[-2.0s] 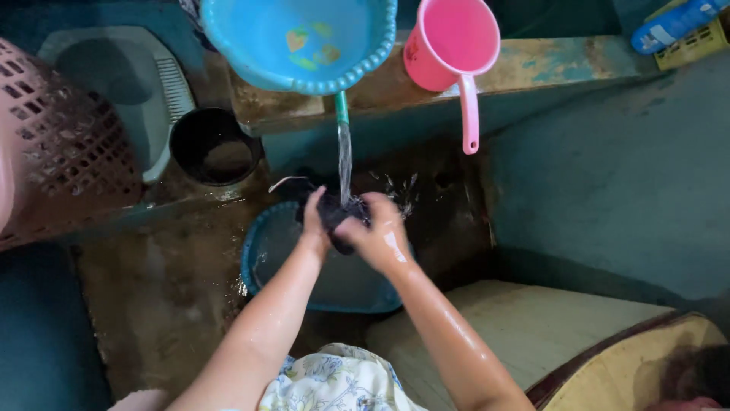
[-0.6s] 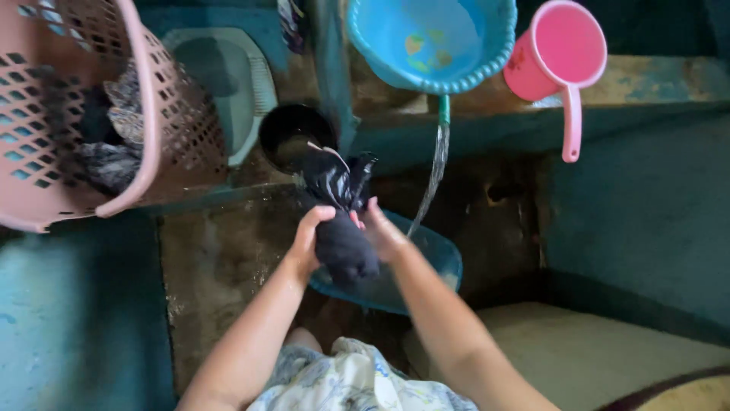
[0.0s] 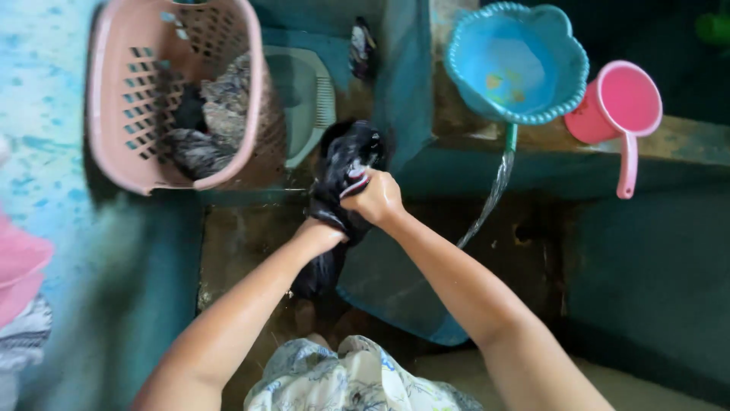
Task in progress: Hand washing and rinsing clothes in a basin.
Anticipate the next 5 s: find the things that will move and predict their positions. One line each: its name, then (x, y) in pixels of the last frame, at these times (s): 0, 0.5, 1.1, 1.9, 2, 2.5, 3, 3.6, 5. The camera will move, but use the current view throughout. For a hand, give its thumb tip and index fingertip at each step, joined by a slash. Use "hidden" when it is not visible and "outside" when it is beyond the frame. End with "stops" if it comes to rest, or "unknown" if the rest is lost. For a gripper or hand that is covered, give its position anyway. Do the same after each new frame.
dark wet garment: (338, 205) (219, 160) (257, 183) stops
large blue oval plastic tub: (401, 285) (401, 285) (401, 285) (377, 285) (373, 283) (386, 284) (398, 284) (404, 290) (451, 308)
left hand: (347, 237)/(347, 228) (268, 169)/(253, 133) (393, 286)/(397, 270) (327, 270)/(313, 265) (317, 265)/(303, 260) (325, 284)/(310, 291) (338, 292)/(325, 305) (363, 294)/(343, 290) (414, 284)/(388, 267)
right hand: (343, 202)/(349, 182) (251, 132)/(267, 89) (416, 268)/(420, 262) (369, 323)/(373, 329) (367, 322)/(370, 328) (348, 317)/(364, 311) (343, 339)/(350, 317) (347, 342)/(355, 324) (461, 338)/(456, 329)

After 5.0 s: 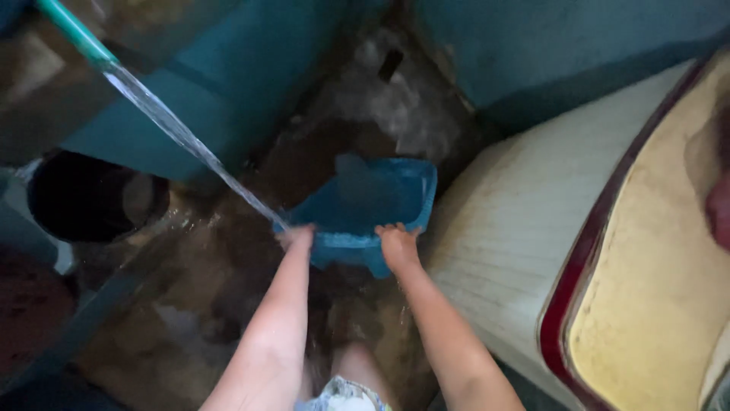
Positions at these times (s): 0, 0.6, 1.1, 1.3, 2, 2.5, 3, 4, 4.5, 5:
large blue oval plastic tub: (363, 213) (376, 207) (344, 153) (297, 156) (335, 144) (341, 199) (207, 303) (368, 145) (302, 143) (289, 218)
left hand: (317, 225)/(284, 232) (302, 212)/(301, 219) (273, 205)/(247, 196) (225, 228)/(199, 212) (246, 164)/(222, 151) (232, 241)/(219, 236) (202, 210)/(83, 200) (251, 193)/(229, 177) (191, 231)/(166, 212) (210, 293)/(218, 292)
right hand: (385, 237)/(377, 231) (352, 193)/(354, 194) (387, 250)/(362, 235) (271, 208)/(260, 180) (345, 220)/(371, 203) (398, 237)/(401, 238) (315, 302)/(298, 309) (383, 244)/(398, 225) (333, 260)/(347, 240) (339, 219)/(355, 213)

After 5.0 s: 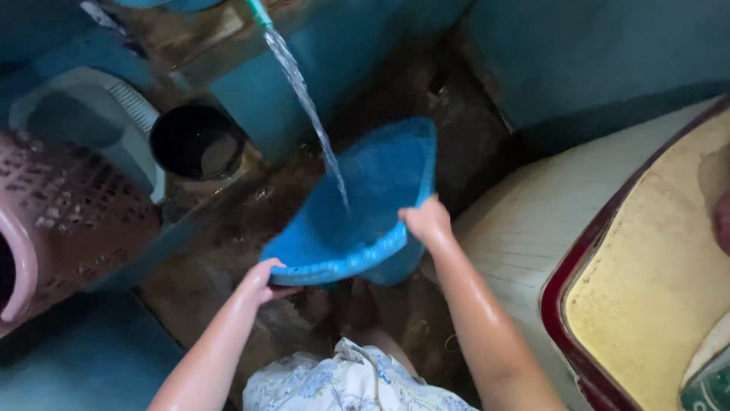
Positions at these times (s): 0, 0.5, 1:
large blue oval plastic tub: (359, 208) (408, 207) (381, 222)
left hand: (283, 262)/(287, 263) (357, 271)/(352, 284) (332, 248)/(316, 235)
right hand: (401, 214)/(414, 212) (400, 169)/(406, 164) (411, 259)/(432, 245)

